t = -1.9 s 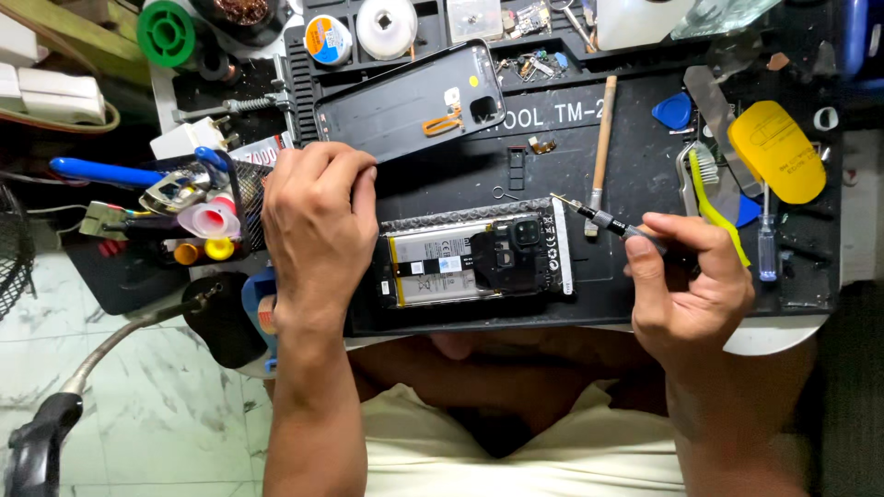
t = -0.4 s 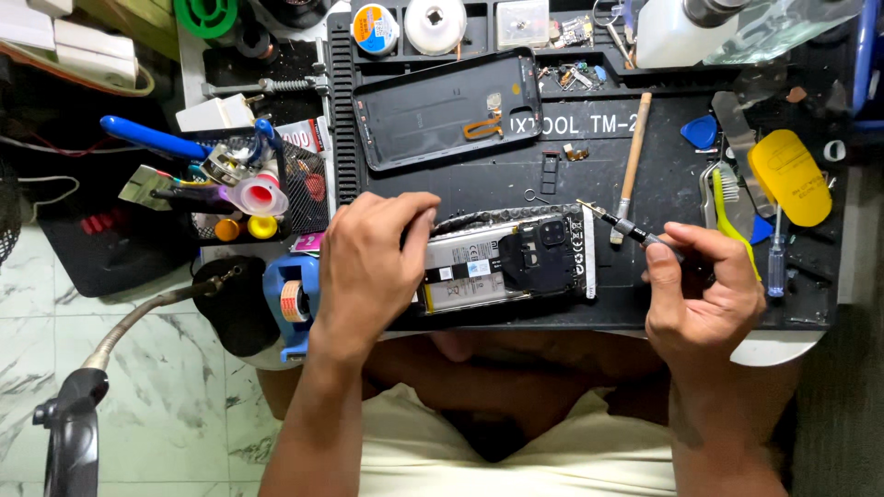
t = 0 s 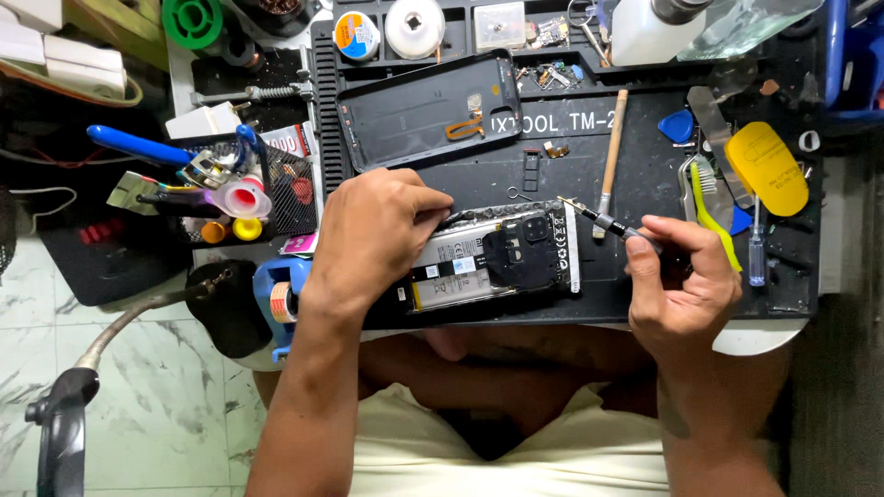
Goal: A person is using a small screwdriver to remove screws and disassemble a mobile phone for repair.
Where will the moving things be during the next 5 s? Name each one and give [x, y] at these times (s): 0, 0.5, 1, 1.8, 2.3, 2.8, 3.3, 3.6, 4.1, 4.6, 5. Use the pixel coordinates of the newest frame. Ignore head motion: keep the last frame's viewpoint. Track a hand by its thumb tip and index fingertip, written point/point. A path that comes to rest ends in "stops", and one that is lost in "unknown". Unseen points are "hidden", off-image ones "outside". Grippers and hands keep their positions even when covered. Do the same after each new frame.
black and silver precision screwdriver: [624, 232] [642, 236] [599, 298] [598, 317] [598, 322] [599, 321] [598, 329] [593, 331] [588, 342] [603, 338] [664, 300]
left hand: [448, 208]/[449, 204] [434, 181]/[445, 182] [472, 250]/[491, 248] [486, 268]/[495, 283] [489, 254]/[500, 250] [494, 254]/[504, 247] [497, 252]/[508, 241] [498, 250]/[508, 240] [499, 252]/[511, 245] [500, 255]/[514, 242] [494, 316]/[469, 224]
right hand: [638, 239]/[651, 224] [644, 236]/[662, 219] [602, 306]/[638, 282] [595, 319]/[633, 300] [591, 330]/[630, 312] [594, 331]/[632, 317] [594, 332]/[624, 325] [590, 334]/[620, 327] [576, 349]/[597, 343] [594, 345]/[626, 333] [665, 306]/[711, 286]

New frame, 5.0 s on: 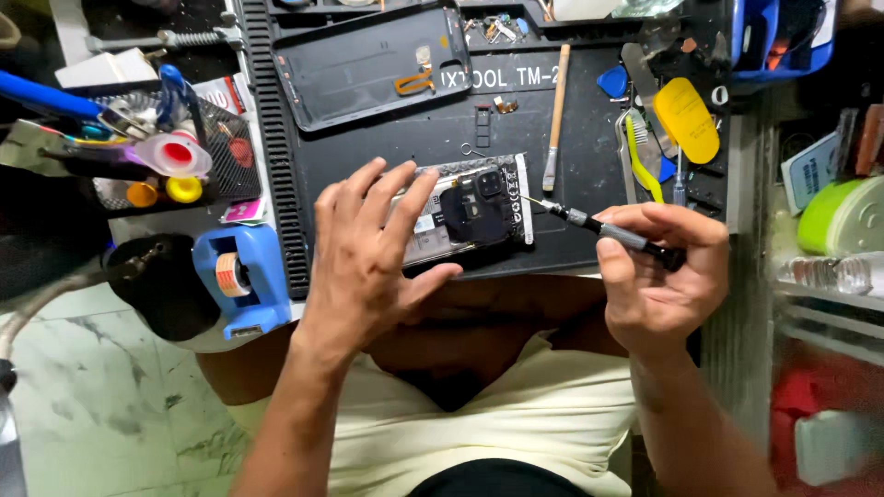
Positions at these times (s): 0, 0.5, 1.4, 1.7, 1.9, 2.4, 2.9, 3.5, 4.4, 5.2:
black and silver precision screwdriver: [613, 233] [569, 224] [524, 230] [515, 229] [498, 226] [487, 220] stops
opened phone with exposed battery: [434, 221] [423, 191] [413, 191] stops
left hand: [457, 267]/[430, 173] [448, 232]/[429, 166] [437, 215]/[439, 206] stops
right hand: [614, 239]/[652, 216] [567, 230]/[600, 199] [523, 235]/[537, 209] [513, 235]/[528, 209] [497, 231]/[493, 227] [490, 228]/[487, 210] [498, 236]/[463, 197] [493, 230]/[461, 192] [484, 221]/[467, 187] [486, 229]/[468, 187]

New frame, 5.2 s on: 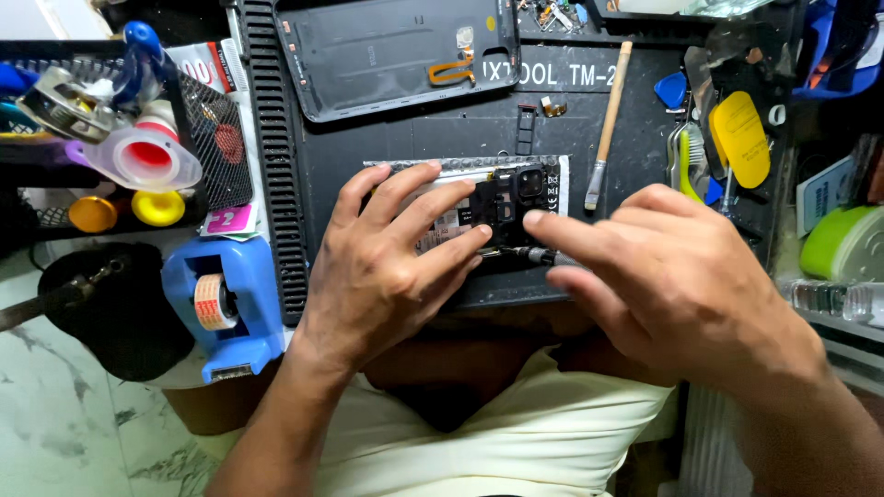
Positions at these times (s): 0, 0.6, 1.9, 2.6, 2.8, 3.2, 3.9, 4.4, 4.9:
black and silver precision screwdriver: [555, 258] [557, 258] [560, 255] [541, 256] [525, 254] [556, 262] [556, 260] [574, 264] [562, 268]
opened phone with exposed battery: [452, 215] [454, 218] [454, 217] [454, 217] [453, 217] [452, 219] [464, 219] [469, 225] [469, 225]
left hand: [481, 248]/[486, 235] [479, 249]/[485, 237] [482, 248]/[486, 235] [481, 252]/[489, 236] [480, 251]/[488, 236] [479, 249]/[486, 237] [471, 197]/[474, 164] [470, 113]/[450, 134] [461, 96]/[459, 115]
right hand: [556, 272]/[541, 221] [557, 271]/[581, 269] [561, 272]/[607, 271] [551, 263]/[550, 254] [549, 268]/[531, 255] [541, 293]/[534, 218] [560, 279]/[588, 273] [569, 288]/[557, 241] [561, 283]/[577, 275]

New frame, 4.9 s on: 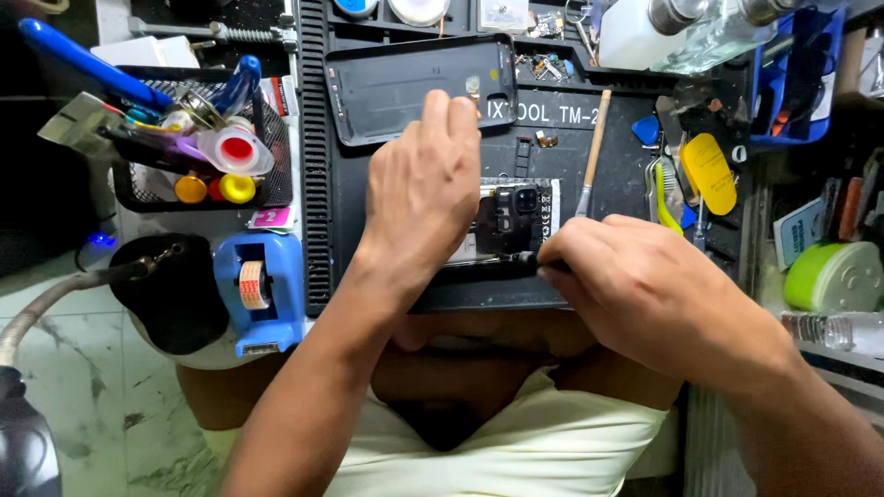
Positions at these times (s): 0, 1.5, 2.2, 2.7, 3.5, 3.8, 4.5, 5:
black and silver precision screwdriver: [547, 261] [553, 263] [549, 268] [570, 261] [566, 288] [596, 308] [655, 410] [648, 414]
left hand: [466, 123]/[464, 138] [453, 215]/[437, 220] [450, 208]/[449, 209] [458, 213]/[437, 218] [457, 231]/[436, 236] [460, 290]/[462, 279] [488, 341]/[481, 297] [498, 346]/[481, 298]
right hand: [546, 273]/[559, 267] [537, 267]/[597, 276] [540, 277]/[586, 279] [559, 263]/[603, 265] [540, 292]/[574, 281] [566, 307]/[574, 302] [616, 417]/[672, 389] [608, 420]/[663, 393]

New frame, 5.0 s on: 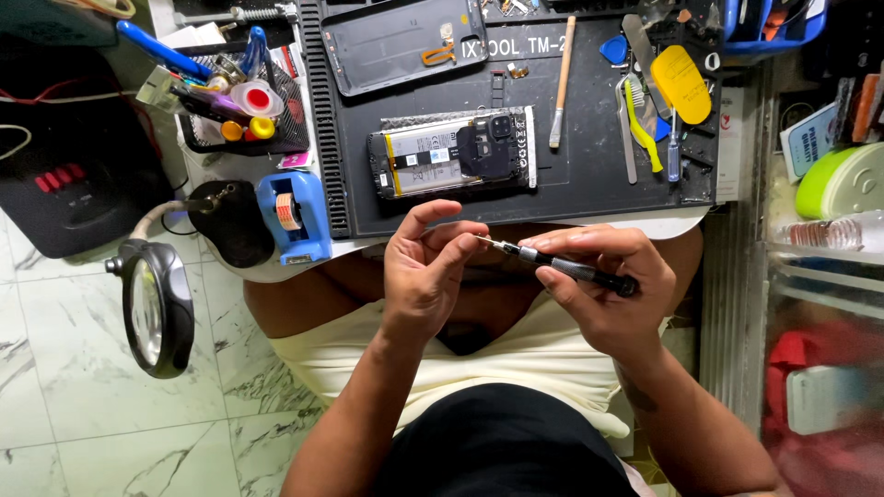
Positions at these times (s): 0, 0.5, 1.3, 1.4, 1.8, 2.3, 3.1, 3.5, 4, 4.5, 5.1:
black and silver precision screwdriver: [566, 266] [568, 266] [565, 265] [566, 264] [564, 263] [569, 264] [572, 270] [573, 259] [574, 239] [573, 224] [584, 186]
left hand: [469, 242]/[455, 206] [473, 240]/[455, 208] [473, 240]/[451, 206] [473, 240]/[450, 207] [476, 240]/[454, 204] [475, 236]/[461, 205] [477, 234]/[462, 203] [481, 226]/[461, 196] [484, 211]/[463, 182] [482, 201]/[461, 175] [456, 131]/[452, 119]
right hand: [539, 276]/[574, 249] [542, 275]/[576, 247] [540, 273]/[575, 242] [540, 273]/[575, 242] [538, 273]/[570, 237] [546, 273]/[581, 237] [543, 275]/[585, 245] [547, 264]/[588, 238] [544, 244]/[588, 215] [545, 231]/[588, 199] [565, 194]/[605, 162]

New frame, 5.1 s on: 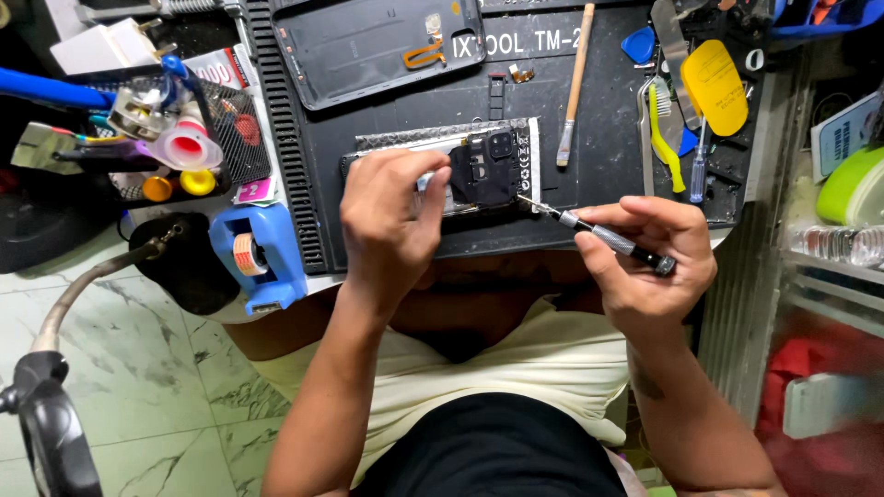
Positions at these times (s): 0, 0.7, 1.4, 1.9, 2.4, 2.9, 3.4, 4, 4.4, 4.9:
black and silver precision screwdriver: [605, 236] [599, 210] [593, 215] [590, 216] [588, 197] [598, 184] [598, 185] [583, 204] [556, 202] [555, 191]
left hand: [452, 170]/[448, 158] [461, 163]/[470, 160] [456, 151]/[464, 149] [455, 148]/[464, 146] [457, 150]/[463, 144] [458, 149]/[463, 145] [456, 148]/[464, 145] [456, 148]/[463, 143] [454, 149]/[460, 142] [451, 149]/[457, 139]
right hand: [582, 243]/[632, 209] [582, 199]/[626, 171] [581, 207]/[624, 179] [574, 216]/[620, 183] [576, 192]/[622, 165] [583, 178]/[629, 151] [582, 180]/[628, 152] [568, 204]/[616, 171] [540, 204]/[583, 170] [543, 189]/[583, 159]

